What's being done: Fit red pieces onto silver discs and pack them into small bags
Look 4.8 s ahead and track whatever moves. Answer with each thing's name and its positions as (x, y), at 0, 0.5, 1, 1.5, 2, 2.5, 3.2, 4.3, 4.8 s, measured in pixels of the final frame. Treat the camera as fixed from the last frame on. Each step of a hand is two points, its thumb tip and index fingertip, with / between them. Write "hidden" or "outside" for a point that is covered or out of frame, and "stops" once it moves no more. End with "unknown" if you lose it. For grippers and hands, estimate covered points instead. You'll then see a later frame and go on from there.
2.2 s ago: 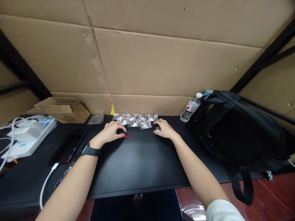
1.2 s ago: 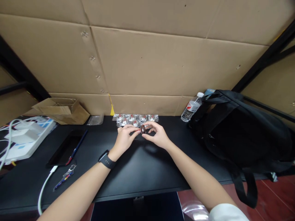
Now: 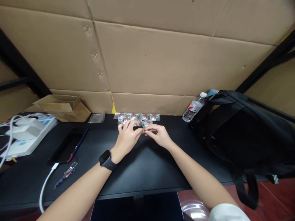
silver disc: (144, 131) (144, 132) (146, 131) (143, 134) (148, 140) stops
silver disc: hidden hidden hidden hidden hidden (161, 130) (155, 125) (144, 130) (145, 131)
small red piece: hidden hidden hidden (145, 133) (148, 136) (150, 138) stops
left hand: (141, 131)/(141, 132) (141, 132)/(144, 132) (142, 134)/(146, 131) (145, 138)/(144, 129) (128, 141)/(132, 133) (127, 134)/(127, 136) (140, 130)/(138, 129) (141, 130)/(141, 131) (142, 130)/(144, 126)
right hand: (146, 132)/(145, 131) (145, 133)/(146, 133) (147, 134)/(147, 134) (148, 135)/(148, 135) (151, 138)/(152, 139) (163, 134)/(159, 128) (152, 129)/(153, 123) (145, 131)/(144, 132) (147, 133)/(147, 134)

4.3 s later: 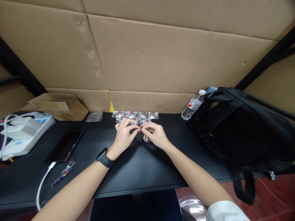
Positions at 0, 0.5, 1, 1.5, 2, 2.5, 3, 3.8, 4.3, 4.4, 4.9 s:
silver disc: (142, 128) (142, 129) (138, 133) (138, 139) stops
silver disc: hidden hidden hidden hidden (159, 128) (159, 128) (146, 126) (142, 129) (142, 129) (141, 129) (138, 133)
small red piece: (140, 128) (140, 131) (141, 133) (138, 138) stops
small red piece: hidden hidden hidden hidden (124, 133) (128, 128) (139, 128) (140, 129) (140, 130) stops
left hand: (139, 128)/(139, 129) (140, 129)/(142, 125) (140, 136)/(142, 134) (134, 133)/(136, 133) (123, 132)/(123, 133) (129, 128)/(128, 129) (138, 128)/(138, 128) (139, 129)/(140, 129) (140, 129)/(143, 126) (142, 131)/(144, 127) (141, 134)/(141, 132)
right hand: (143, 129)/(142, 131) (144, 132)/(144, 132) (145, 133)/(145, 134) (148, 138)/(146, 134) (158, 132)/(155, 125) (160, 132)/(156, 126) (147, 132)/(146, 124) (142, 133)/(144, 129) (144, 131)/(144, 132) stops

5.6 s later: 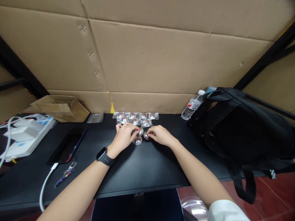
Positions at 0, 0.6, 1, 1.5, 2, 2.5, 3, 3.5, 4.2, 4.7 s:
silver disc: (147, 136) (143, 128) (144, 128) (149, 126) (150, 126) (157, 119) (159, 125) (158, 128) (156, 133) (156, 134)
silver disc: (141, 132) (142, 128) (142, 128) (147, 126) (148, 126) (155, 119) (157, 125) (157, 128) (154, 133) (155, 135)
small red piece: (148, 134) (145, 127) hidden hidden hidden hidden hidden hidden hidden hidden
small red piece: (139, 131) (139, 127) (140, 127) (144, 126) (146, 126) hidden hidden hidden hidden hidden
small clear plastic bag: hidden hidden hidden hidden (100, 116) (107, 109) (145, 131) (143, 132) (144, 133) (145, 134)
left hand: (138, 131)/(139, 132) (140, 129)/(140, 128) (138, 128)/(139, 126) (102, 119)/(98, 115) (101, 118)/(100, 115) (111, 115)/(111, 108) (146, 139)/(151, 136) (147, 142)/(152, 140) (146, 147)/(153, 144) (146, 147)/(153, 144)
right hand: (149, 135)/(148, 136) (145, 129)/(145, 127) (145, 130)/(143, 122) (147, 129)/(147, 120) (148, 129)/(148, 119) (153, 124)/(153, 115) (155, 130)/(152, 122) (156, 132)/(152, 125) (153, 141)/(152, 135) (155, 143)/(154, 137)

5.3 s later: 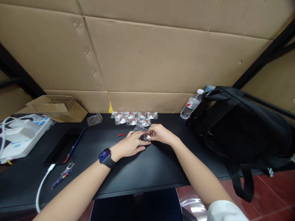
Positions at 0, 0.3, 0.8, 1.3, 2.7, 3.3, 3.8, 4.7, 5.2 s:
silver disc: (148, 136) (147, 136) hidden hidden (144, 131) (143, 131) (157, 121) stops
silver disc: (147, 137) (146, 137) hidden hidden (143, 131) (143, 131) (157, 121) stops
silver disc: (158, 129) (158, 129) (158, 129) (158, 129) (158, 129) (158, 129) (158, 129) (158, 135) (158, 135)
small red piece: (121, 135) (121, 135) (121, 135) hidden hidden hidden hidden (129, 133) (133, 129)
small clear plastic bag: (143, 134) (143, 134) (142, 134) (144, 137) (143, 131) (142, 131) (157, 121) stops
left hand: (145, 147)/(152, 144) (143, 146)/(151, 143) (142, 146)/(148, 145) (137, 143)/(143, 136) (139, 134)/(141, 133) (137, 128)/(137, 130) (130, 133)/(135, 132) (128, 131)/(128, 133) (134, 130)/(135, 128)
right hand: (151, 140)/(149, 136) (151, 137)/(149, 131) (145, 131)/(145, 126) (152, 136)/(146, 132) (149, 131)/(145, 131) (145, 130)/(144, 130) (160, 119)/(159, 119) (160, 140)/(158, 133) (161, 140)/(154, 131)

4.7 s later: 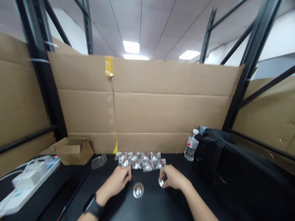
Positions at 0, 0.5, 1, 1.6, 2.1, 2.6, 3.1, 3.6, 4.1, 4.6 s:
silver disc: (138, 190) (138, 190) (138, 190) (138, 190) (138, 190) (138, 190) (138, 190) (138, 190) (138, 190) (140, 179)
silver disc: (162, 181) (161, 180) (156, 176) (155, 171) (142, 170) (141, 169) (140, 170) (141, 172) (149, 180) (149, 178)
small red piece: (138, 188) (138, 188) (138, 188) (138, 188) (138, 188) (138, 188) (138, 188) (138, 188) (138, 184) (138, 180)
small red piece: (131, 177) (135, 172) (135, 174) (136, 172) (139, 172) (139, 170) (142, 173) (145, 176) (148, 179) hidden
left hand: (130, 175)/(130, 178) (136, 173)/(137, 171) (139, 173)/(139, 174) (139, 175)/(139, 175) (142, 171)/(142, 171) (140, 170)/(141, 169) (139, 170)/(140, 171) (139, 167)/(142, 166) (141, 187)/(139, 184) (138, 176)/(139, 180)
right hand: (165, 188)/(161, 178) (166, 189)/(158, 176) (159, 186)/(154, 174) (156, 181)/(152, 175) (142, 180)/(142, 166) (141, 179)/(145, 167) (140, 181)/(141, 172) (144, 173)/(143, 175) (150, 174)/(150, 176) (150, 176)/(149, 180)

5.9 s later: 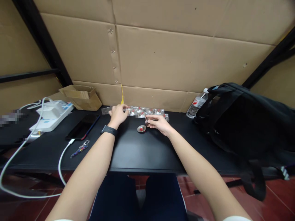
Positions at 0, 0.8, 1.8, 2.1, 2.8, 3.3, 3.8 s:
silver disc: (142, 129) (141, 130) (154, 124) (156, 126) (148, 126) (147, 124) (145, 122)
silver disc: (147, 122) (146, 129) (156, 123) (157, 125) (149, 125) (147, 124) (146, 122)
small clear plastic bag: (106, 110) (119, 109) (143, 123) (147, 124) (146, 125) (147, 124) (144, 126)
left hand: (128, 110)/(127, 108) (120, 114)/(120, 114) (144, 134)/(148, 129) (147, 136)/(153, 132) (145, 137)/(152, 132) (141, 135)/(146, 133) (137, 126)/(141, 123)
right hand: (146, 121)/(145, 117) (142, 135)/(139, 130) (155, 128)/(152, 124) (156, 130)/(155, 126) (152, 126)/(151, 122) (147, 123)/(148, 117) (149, 128)/(149, 125)

